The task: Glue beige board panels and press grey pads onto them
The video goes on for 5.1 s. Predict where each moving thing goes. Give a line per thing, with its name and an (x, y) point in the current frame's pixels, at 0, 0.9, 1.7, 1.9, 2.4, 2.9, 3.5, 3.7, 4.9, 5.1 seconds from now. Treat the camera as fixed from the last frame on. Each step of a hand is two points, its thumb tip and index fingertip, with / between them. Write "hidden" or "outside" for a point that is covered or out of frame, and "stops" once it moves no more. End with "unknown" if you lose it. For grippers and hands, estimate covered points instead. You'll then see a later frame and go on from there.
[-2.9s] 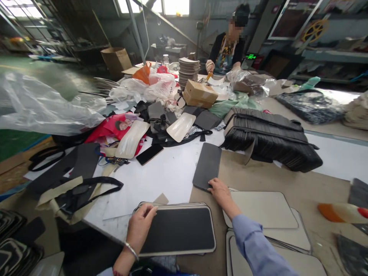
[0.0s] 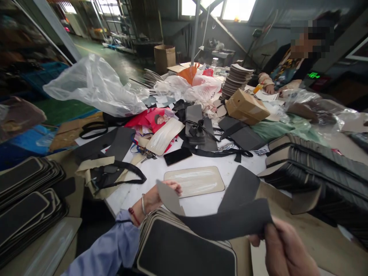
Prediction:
beige board panel: (194, 182) (193, 192) (193, 183) (193, 183) (195, 182) (194, 182) (194, 182) (194, 182) (190, 265) (188, 262)
grey pad: (221, 223) (193, 180) (193, 182) (193, 182) (194, 182) (193, 181) (194, 181) (194, 181) (190, 263) (188, 261)
left hand: (178, 185)/(180, 188) (166, 181)/(163, 187) (168, 185)/(166, 189) (169, 185)/(166, 189) (168, 186)/(164, 183) (168, 186)/(166, 183) (167, 186)/(164, 182) (168, 186)/(164, 182) (146, 245)/(142, 244) (147, 246)/(144, 244)
right hand: (265, 224)/(256, 215) (222, 182)/(222, 185) (222, 182)/(223, 185) (222, 182)/(222, 185) (221, 183)/(222, 185) (222, 182)/(224, 182) (218, 177)/(224, 178) (218, 177)/(224, 177) outside outside

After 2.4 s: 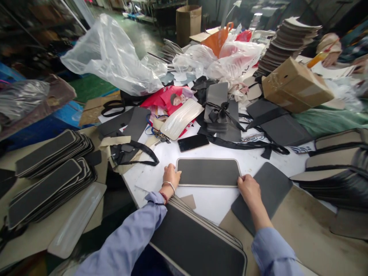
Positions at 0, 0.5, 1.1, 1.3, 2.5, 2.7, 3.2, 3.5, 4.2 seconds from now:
beige board panel: (208, 173) (207, 173) (208, 173) (208, 173) (195, 256) (193, 251) (192, 252) (197, 248) (197, 248)
grey pad: (208, 172) (207, 172) (208, 172) (208, 172) (195, 255) (193, 250) (193, 251) (197, 248) (197, 248)
grey pad: (267, 192) (267, 192) (267, 192) (267, 192) (267, 192) (267, 192) (267, 192) (267, 192) (261, 198)
left hand: (179, 172)/(176, 169) (180, 172)/(178, 169) (179, 172)/(176, 168) (179, 172)/(175, 167) (153, 227)/(150, 224) (155, 226)/(153, 223) (156, 222)/(153, 213) (150, 220)/(145, 210) (169, 136)/(169, 139)
right hand: (239, 179)/(240, 181) (240, 179)/(243, 179) (237, 173)/(243, 174) (237, 172)/(243, 173) outside outside outside (268, 269)/(264, 260) (257, 241)/(248, 225)

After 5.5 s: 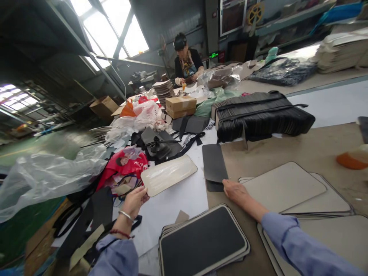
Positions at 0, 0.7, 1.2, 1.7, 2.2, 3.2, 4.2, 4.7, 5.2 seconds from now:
beige board panel: (169, 175) (159, 193) (159, 193) (159, 193) (167, 193) (167, 194) (168, 195) (171, 193) (161, 202)
grey pad: (215, 166) (183, 171) (190, 215) (161, 203) (168, 193) (167, 193) (167, 194) (170, 193) (159, 203)
left hand: (149, 190)/(149, 188) (179, 192)/(183, 182) (167, 219)/(176, 208) (139, 215)/(142, 216) (149, 210)/(146, 214) (149, 210)/(148, 213) (149, 210)/(145, 210) (148, 212)/(146, 208) (138, 218)/(136, 220)
right hand: (227, 186)/(224, 187) (191, 197)/(190, 197) (214, 186)/(212, 191) (190, 187)/(195, 190) (191, 180)/(195, 182) (192, 179)/(195, 181) (190, 178)/(195, 174) (192, 179)/(196, 181) (187, 184)/(194, 182)

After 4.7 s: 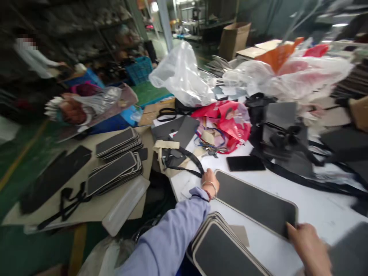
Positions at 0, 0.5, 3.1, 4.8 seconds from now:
beige board panel: (255, 205) (264, 221) hidden hidden
beige board panel: (126, 205) (126, 205) (304, 214) (337, 259)
grey pad: (255, 205) (257, 210) (236, 271) (236, 271)
grey pad: (348, 249) (348, 249) (350, 268) (334, 273)
left hand: (214, 182)/(213, 175) (215, 185)/(212, 184) (263, 196)/(252, 181) outside
right hand: (287, 223)/(292, 234) (322, 260)/(337, 274) outside outside

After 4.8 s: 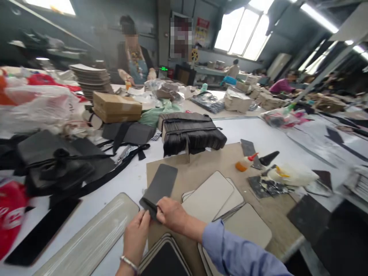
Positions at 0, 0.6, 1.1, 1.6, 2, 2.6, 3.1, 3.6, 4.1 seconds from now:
beige board panel: (86, 242) (86, 242) (86, 242) (86, 242) (86, 242) (83, 250) (83, 249) (89, 245) (85, 248)
grey pad: (151, 202) (143, 205) (133, 209) outside (86, 249) (97, 240) (95, 242) (98, 238) (93, 241)
grey pad: (163, 182) (189, 165) stops
right hand: (160, 208)/(159, 208) (222, 164)/(219, 161) (185, 180)/(179, 186) (143, 218)/(152, 218) (131, 206)/(136, 208) (133, 203)/(139, 204) (132, 203)/(139, 203) (132, 203)/(140, 203) (128, 205)/(135, 198)

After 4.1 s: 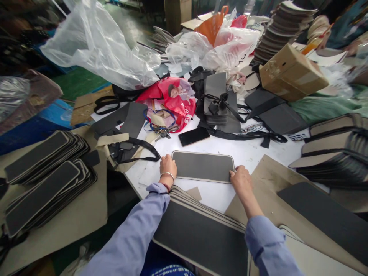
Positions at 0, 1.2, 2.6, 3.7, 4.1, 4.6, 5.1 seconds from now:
beige board panel: (203, 167) (214, 215) (201, 237) (202, 239) (199, 239) outside outside
grey pad: (203, 166) (212, 207) (201, 237) (202, 239) (199, 239) outside outside
left hand: (173, 161)/(171, 159) (165, 184)/(161, 185) (197, 237)/(200, 211) (169, 214)/(168, 196) (159, 222)/(164, 209) outside outside

